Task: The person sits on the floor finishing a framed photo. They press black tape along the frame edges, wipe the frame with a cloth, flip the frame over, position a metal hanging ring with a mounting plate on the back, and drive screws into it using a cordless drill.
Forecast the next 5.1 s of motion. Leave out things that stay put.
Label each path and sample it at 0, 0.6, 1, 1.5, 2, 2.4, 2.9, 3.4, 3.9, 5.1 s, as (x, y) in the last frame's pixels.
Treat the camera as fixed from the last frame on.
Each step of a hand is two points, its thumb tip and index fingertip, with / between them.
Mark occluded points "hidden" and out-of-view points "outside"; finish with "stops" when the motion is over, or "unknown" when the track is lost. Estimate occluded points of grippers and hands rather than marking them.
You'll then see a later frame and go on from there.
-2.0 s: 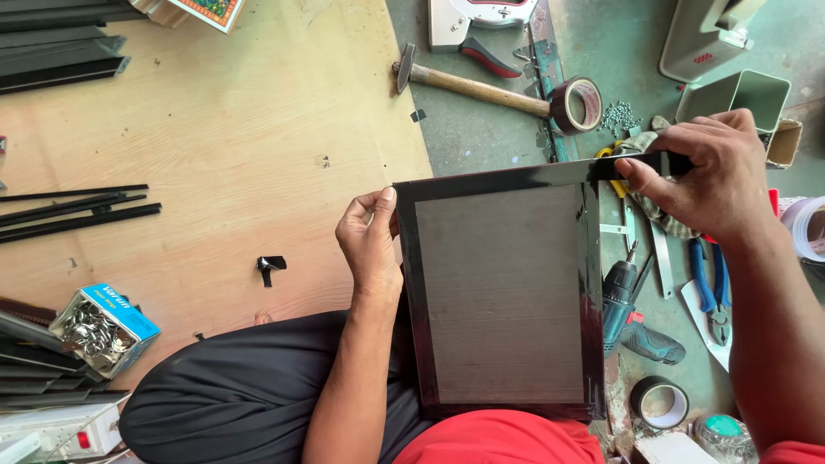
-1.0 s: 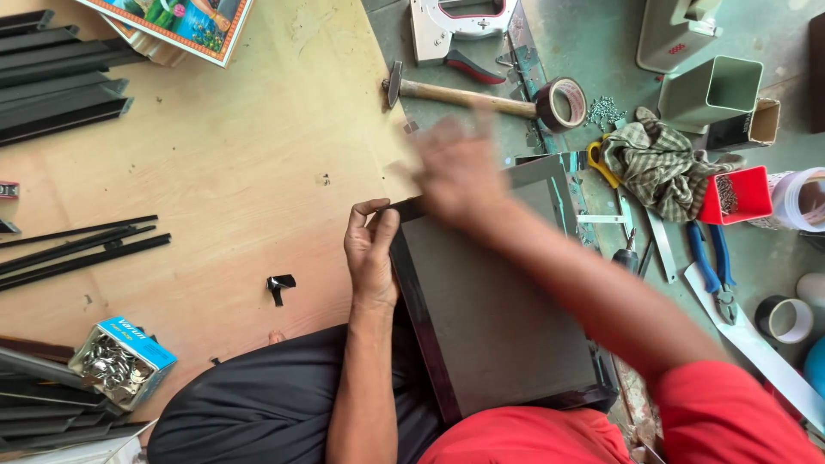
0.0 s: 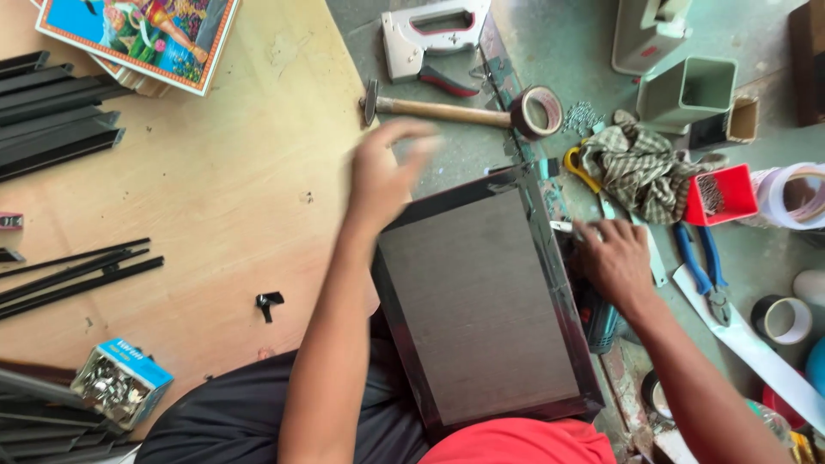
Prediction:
black photo frame: (482, 304) (482, 304) (482, 304) (480, 309) (477, 293) (480, 301) (469, 307) (463, 295) (468, 309) (468, 298)
black tape roll with white core: (547, 168) (582, 156) (585, 150) (623, 105) (591, 84) stops
checked cloth rag: (641, 171) (641, 171) (641, 171) (641, 171) (657, 155) (625, 228) stops
wooden-handled hammer: (436, 111) (436, 111) (436, 111) (436, 111) (436, 111) (442, 113) (562, 121) (572, 195) (530, 209) (623, 279)
white utility knife: (563, 227) (597, 237) (552, 206) (583, 232) (583, 232) (583, 232) (583, 232) (583, 232) (583, 232) hidden
left hand: (433, 144)/(429, 135) (567, 160)/(571, 160) (568, 162)/(578, 149) (545, 163)/(520, 156) (504, 193)/(464, 129) (489, 245)/(468, 174) (475, 248)/(457, 186) (476, 243)/(458, 182) (473, 243)/(455, 182) (482, 224)/(493, 187)
right hand: (577, 248)/(580, 216) (587, 233)/(594, 226) (549, 209)/(558, 201) (638, 231)/(651, 216) (667, 166)/(683, 145) (524, 159)/(514, 119) (550, 142)/(544, 118) (629, 263)/(609, 231) (595, 254)/(563, 218) (599, 130)/(606, 96)

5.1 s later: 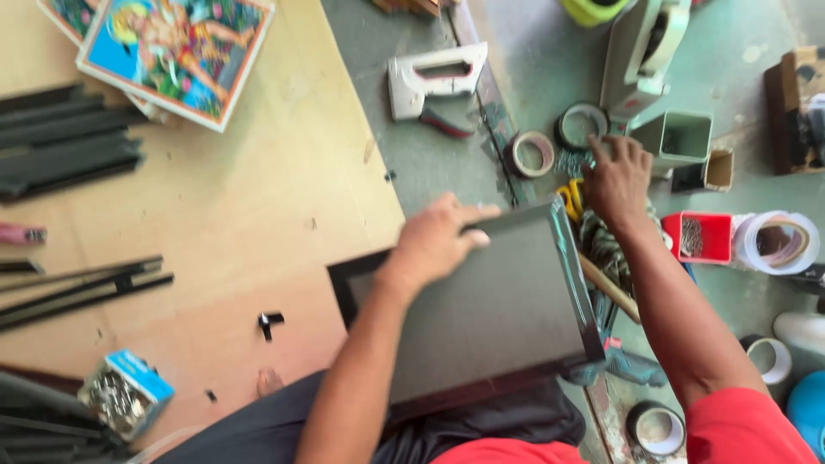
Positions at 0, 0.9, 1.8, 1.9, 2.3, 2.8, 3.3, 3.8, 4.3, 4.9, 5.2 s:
black photo frame: (469, 307) (485, 296) (456, 293) (458, 293) (471, 283) (474, 287) (474, 287) (474, 287) (474, 287) (492, 317) (490, 307)
black tape roll with white core: (581, 128) (666, 140) (521, 231) (535, 235) (533, 226) (512, 236) (505, 245) (502, 241) (487, 248) (455, 291) (469, 295)
left hand: (484, 239)/(493, 206) (382, 230)/(367, 211) (380, 237)/(361, 214) (389, 232)/(380, 211) (462, 270)/(444, 216) (472, 266)/(458, 239) (461, 254)/(452, 255) (457, 251)/(439, 238) (453, 252)/(443, 249) (431, 270)/(418, 272) (444, 287)/(432, 290)
right hand: (589, 165)/(595, 136) (700, 168)/(683, 172) (564, 199)/(541, 229) (573, 208)/(538, 231) (581, 206)/(538, 230) (557, 217)/(517, 239) (566, 230)/(501, 223) (535, 218)/(510, 228) (528, 227)/(507, 225) (592, 278)/(611, 260) (475, 347)/(479, 298)

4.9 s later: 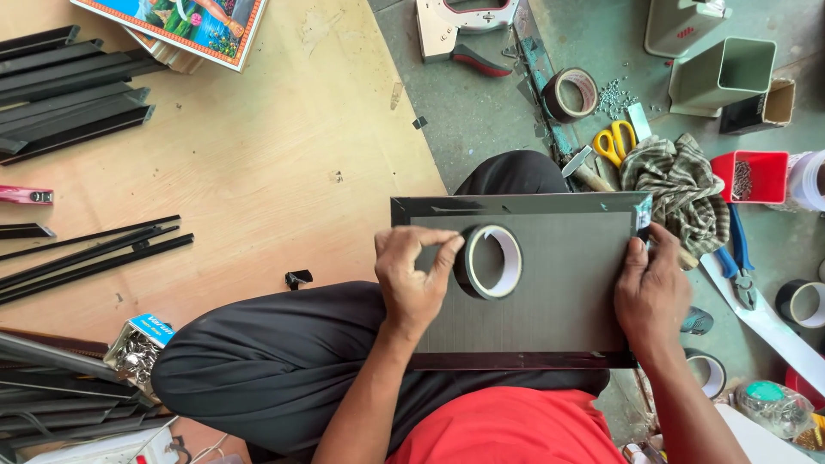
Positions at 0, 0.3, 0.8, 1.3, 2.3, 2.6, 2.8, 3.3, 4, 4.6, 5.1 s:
black photo frame: (521, 281) (525, 277) (536, 278) (532, 275) (521, 267) (516, 266) (514, 268) (515, 273) (502, 270) (493, 270) (493, 270)
black tape roll with white core: (489, 262) (500, 265) (658, 231) (729, 217) (668, 206) (638, 186) (638, 186) (638, 186) (638, 186) (638, 186) (629, 182)
white utility knife: hidden hidden hidden hidden hidden hidden hidden hidden hidden (602, 235) (627, 244)
left hand: (461, 238)/(447, 240) (475, 257)/(462, 260) (406, 211)/(400, 214) (403, 208)/(402, 217) (400, 207)/(398, 217) (399, 205)/(396, 212) (397, 204)/(395, 211) (349, 203)/(361, 204) (388, 205)/(397, 202) (558, 157)/(551, 128) (612, 201)/(621, 195)
right hand: (634, 241)/(656, 220) (508, 318)/(514, 268) unknown

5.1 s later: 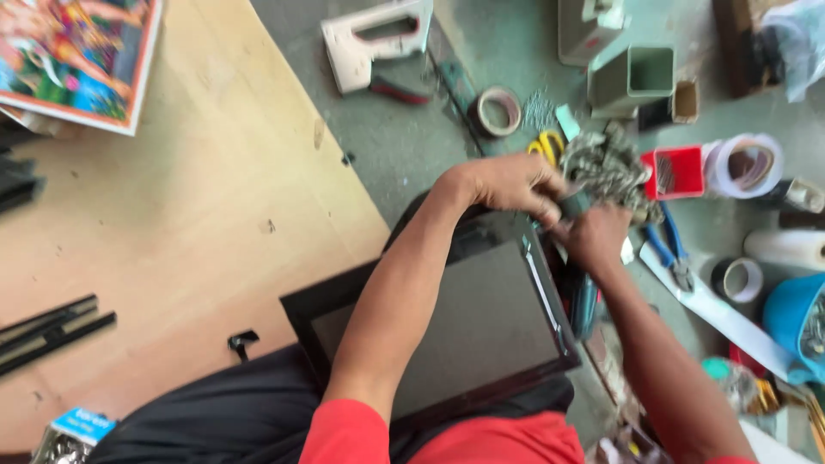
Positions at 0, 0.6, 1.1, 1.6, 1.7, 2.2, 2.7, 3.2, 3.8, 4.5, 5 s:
black photo frame: (436, 320) (436, 320) (436, 320) (436, 320) (434, 322) (458, 187) (457, 235) (470, 318) (454, 318) (473, 296) (457, 298)
black tape roll with white core: (567, 204) (590, 177) (589, 175) (582, 118) (579, 115) (510, 175) (445, 221) (436, 285) (447, 319) (606, 225) (678, 182)
white utility knife: (579, 239) (615, 253) (548, 240) (560, 209) stops
left hand: (554, 220)/(563, 211) (565, 209)/(583, 186) (563, 208)/(584, 183) (566, 158)/(578, 124) (566, 154)/(577, 118) (525, 210)/(516, 191) (463, 259)/(452, 237) (434, 313)/(426, 292) (421, 345)/(399, 302) (329, 261)/(327, 267) (326, 259)/(322, 268)
right hand: (555, 217)/(577, 212) (609, 246)/(616, 244) (551, 232)/(554, 228) (550, 250)/(546, 239) (523, 261)/(528, 214) (595, 301)/(580, 335) (489, 114)/(509, 84) (581, 313)/(624, 270) (458, 354)/(478, 326) unknown

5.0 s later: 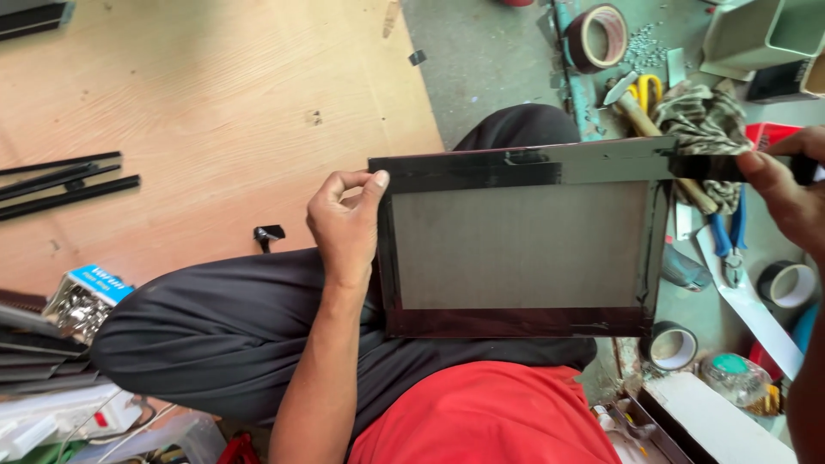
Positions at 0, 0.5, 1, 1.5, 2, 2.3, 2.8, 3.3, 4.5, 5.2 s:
black photo frame: (518, 242) (514, 241) (504, 241) (509, 250) (526, 241) (516, 235) (537, 234) (537, 234) (498, 251) (541, 266)
black tape roll with white core: (776, 169) (700, 160) (685, 149) (670, 136) (670, 136) (670, 136) (670, 136) (678, 137) (677, 24) (412, 123)
white utility knife: (611, 183) (611, 183) (611, 183) (611, 183) (611, 183) (611, 183) (611, 183) (644, 203) hidden hidden
left hand: (383, 173)/(376, 183) (378, 176)/(369, 184) (375, 169)/(369, 178) (327, 159)/(341, 151) (404, 199)/(403, 180) (384, 191)/(382, 176) (485, 106)/(474, 72) (661, 151)/(648, 147) (645, 83)/(666, 28) (414, 146)/(410, 110)
right hand: (749, 168)/(766, 174) (714, 173)/(741, 148) (417, 246)/(472, 159) (341, 272)/(343, 201) (527, 222)/(581, 145) (580, 189)/(645, 126) (665, 168)/(669, 162) (663, 200)/(671, 186) (609, 233)/(627, 204) (538, 168)/(514, 125)

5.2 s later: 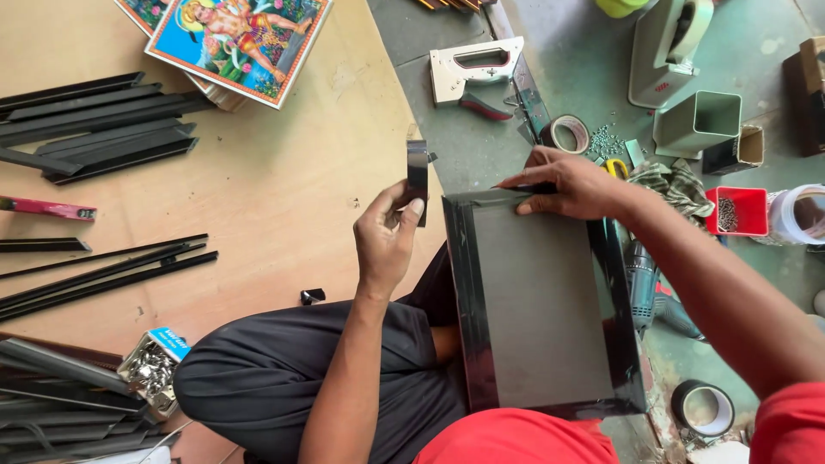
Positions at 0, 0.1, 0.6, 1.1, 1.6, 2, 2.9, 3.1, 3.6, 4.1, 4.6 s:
black photo frame: (541, 304) (540, 305) (542, 280) (542, 280) (536, 266) (533, 266) (525, 261) (527, 263) (523, 268) stops
black tape roll with white core: (418, 180) (430, 180) (537, 227) (669, 183) (656, 173) (637, 172) (598, 170) (598, 170) (598, 170) (598, 170) (616, 165)
left hand: (421, 199)/(417, 175) (431, 204)/(429, 182) (527, 256)/(509, 207) (462, 194)/(448, 203) (461, 181)/(451, 196) (459, 178)/(450, 194) (457, 188)/(447, 179) (448, 182)/(446, 179) (431, 168)/(432, 184) (564, 126)/(552, 115) (611, 162)/(611, 162)
right hand: (520, 215)/(499, 187) (521, 219)/(501, 188) (539, 276)/(559, 245) (671, 180)/(692, 170) (654, 167)/(677, 165) (569, 209)/(606, 153) (505, 225)/(536, 160) (537, 190)/(572, 139) (566, 174)/(586, 139) (595, 218)/(604, 202) (620, 229)/(626, 223)

